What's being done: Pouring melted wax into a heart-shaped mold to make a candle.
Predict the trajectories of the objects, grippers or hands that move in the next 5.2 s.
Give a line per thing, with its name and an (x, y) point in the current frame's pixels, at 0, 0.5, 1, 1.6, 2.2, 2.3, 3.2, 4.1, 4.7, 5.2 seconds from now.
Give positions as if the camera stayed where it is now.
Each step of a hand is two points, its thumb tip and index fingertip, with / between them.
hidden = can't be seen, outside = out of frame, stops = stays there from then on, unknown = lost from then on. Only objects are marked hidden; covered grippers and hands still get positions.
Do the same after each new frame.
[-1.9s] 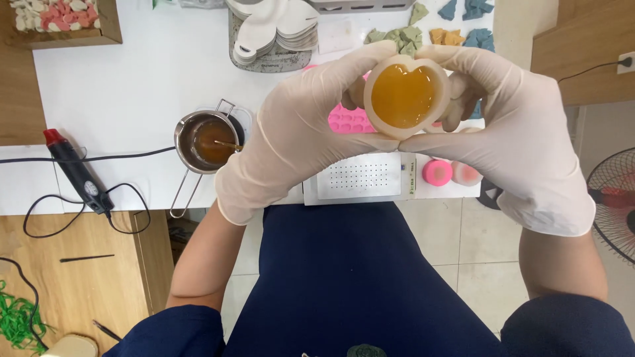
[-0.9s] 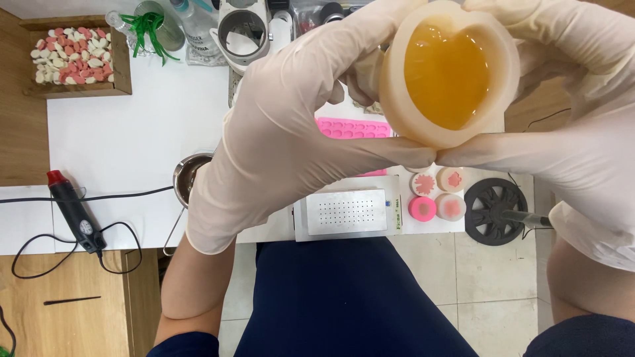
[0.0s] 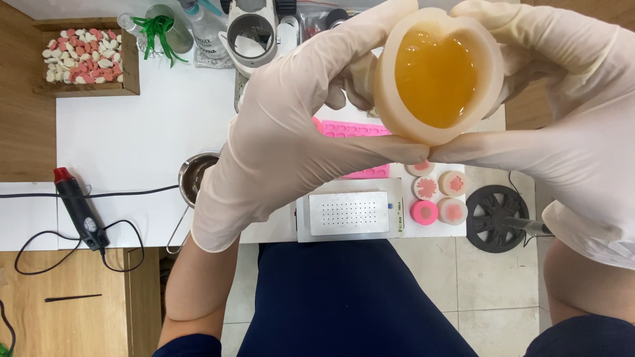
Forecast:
heart-shaped silicone mold: (438, 76) (427, 90) (365, 158) (341, 201) (339, 205) stops
steel melting pot with wire handle: (196, 178) (196, 178) (196, 178) (196, 178) (196, 178) (196, 178) (196, 178) (197, 208) (263, 256) (286, 255)
small gold spoon: (230, 178) (230, 178) (230, 178) (230, 178) (230, 178) (230, 178) (230, 178) (293, 191) (349, 212) (348, 212)
left hand: (422, 164)/(408, 6) (414, 164)/(392, 33) (363, 194)/(351, 126) (341, 221)/(331, 183) (337, 228)/(328, 185) (334, 230)/(321, 183) (173, 201)/(203, 219) (242, 213)/(249, 247) (259, 211)/(269, 250) (269, 216)/(276, 251)
right hand: (431, 147)/(456, 21) (413, 155)/(445, 40) (370, 192)/(374, 129) (345, 221)/(346, 181) (344, 226)/(343, 186) (347, 228)/(343, 185) (269, 203)/(277, 169) (310, 197)/(308, 186) (384, 233)/(377, 225) (383, 227)/(375, 220)

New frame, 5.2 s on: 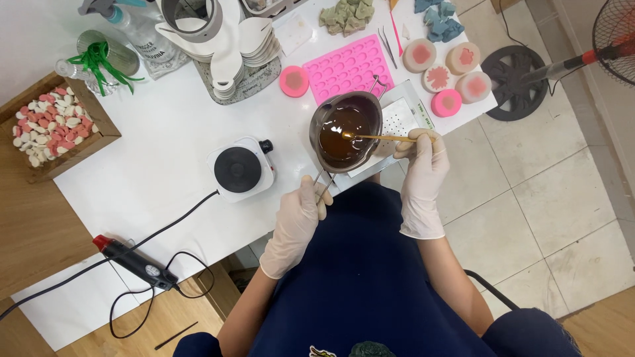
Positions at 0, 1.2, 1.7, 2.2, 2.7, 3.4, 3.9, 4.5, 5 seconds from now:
steel melting pot with wire handle: (345, 132) (321, 123) (323, 124) (341, 126) (343, 123) (328, 114) (326, 113) (345, 119) (361, 123)
small gold spoon: (381, 138) (398, 141) (396, 144) (383, 135) (378, 134) (399, 146) (391, 148) (393, 133) (391, 140)
left hand: (306, 176)/(329, 207) (286, 166)/(314, 196) (288, 166)/(316, 196) (304, 167)/(328, 198) (306, 165)/(329, 195) (294, 156)/(321, 187) (290, 156)/(318, 187) (308, 161)/(330, 191) (322, 163)/(340, 194)
right hand: (424, 137)/(412, 134) (436, 145)/(424, 143) (423, 153)/(415, 150) (414, 137)/(405, 134) (416, 134)/(405, 131) (440, 148)/(428, 146) (415, 156)/(407, 152) (435, 139)/(423, 135) (429, 140)/(417, 138)

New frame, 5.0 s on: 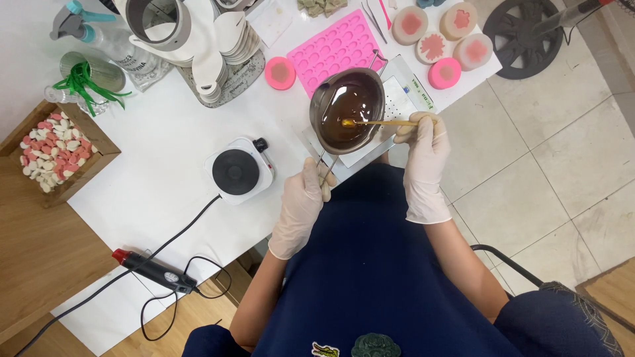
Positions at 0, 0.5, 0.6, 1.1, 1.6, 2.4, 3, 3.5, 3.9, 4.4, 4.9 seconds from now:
steel melting pot with wire handle: (347, 110) (330, 105) (326, 103) (317, 99) (321, 103) (332, 102) (322, 100) (317, 99) (314, 102) (277, 133) (225, 166)
small gold spoon: (384, 123) (395, 123) (398, 124) (391, 133) (386, 123) (370, 113) (395, 125) (385, 135) (388, 129) (292, 157) (225, 152)
left hand: (310, 157)/(334, 187) (295, 153)/(322, 182) (292, 152)/(321, 180) (283, 151)/(315, 177) (288, 153)/(317, 181) (297, 151)/(325, 180) (290, 149)/(319, 177) (285, 149)/(315, 176) (281, 151)/(313, 180) (247, 182)/(289, 201) (210, 209)/(250, 219)
right hand: (425, 119)/(413, 118) (440, 121)/(425, 119) (442, 122)/(428, 120) (431, 145)/(422, 142) (428, 129)/(416, 125) (412, 106)/(398, 107) (440, 122)/(426, 121) (421, 146)/(413, 143) (420, 144)/(411, 140) (311, 172)/(304, 161) (259, 204)/(253, 176)

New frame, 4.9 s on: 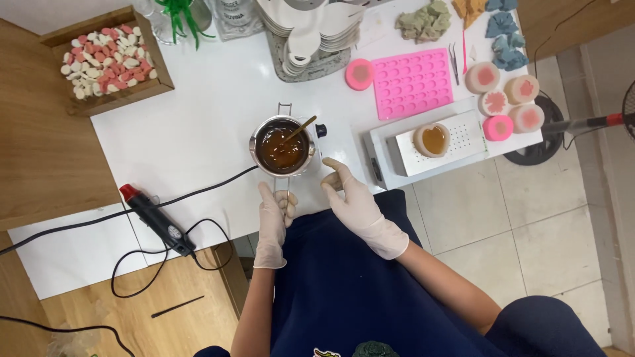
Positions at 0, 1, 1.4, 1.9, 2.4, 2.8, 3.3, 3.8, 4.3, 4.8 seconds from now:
thin pink spatula: (464, 52) (464, 52) (464, 52) (464, 52) (464, 52) (461, 38) (460, 35) (424, 25) (355, 94) (316, 87)
left hand: (261, 183)/(294, 203) (194, 180)/(200, 170) (323, 142)/(322, 133) (390, 122)/(385, 118) (384, 125)/(379, 120) (379, 121)/(372, 114) (374, 125)/(366, 118) (353, 147)/(347, 139) (340, 163)/(333, 156) (333, 169)/(328, 163)
right hand: (326, 188)/(327, 160) (340, 194)/(341, 168) (420, 162)/(416, 140) (518, 102)/(507, 95) (507, 62)/(506, 56) (458, 54)/(474, 52) (453, 53)/(463, 50) (425, 38)/(426, 31) (354, 99)/(351, 97) (325, 95)/(322, 91)

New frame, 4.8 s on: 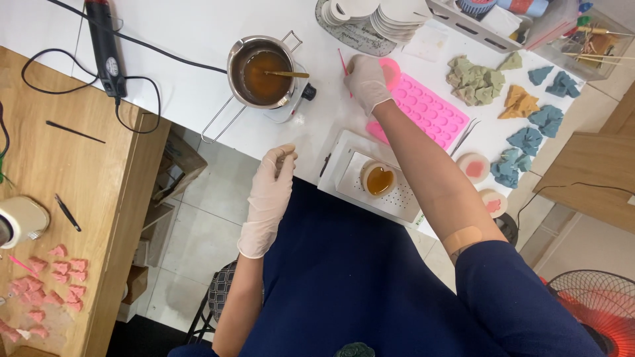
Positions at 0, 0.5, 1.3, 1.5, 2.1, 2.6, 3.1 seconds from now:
thin pink spatula: (344, 67) (355, 84) stops
metal tweezers: (465, 135) (465, 135) (444, 118) (367, 100) (349, 104) stops
left hand: (290, 157)/(292, 147) (304, 156)/(306, 146) (330, 164)/(333, 152) (326, 172)/(329, 159) (337, 175)/(340, 160) (360, 203)/(378, 162) (360, 204)/(377, 165)
right hand: (349, 80)/(351, 73) (425, 77)/(429, 72) (441, 125)/(444, 125) (376, 111)/(382, 114) (411, 112)/(411, 104) (392, 209)/(398, 188) (373, 213)/(393, 178)

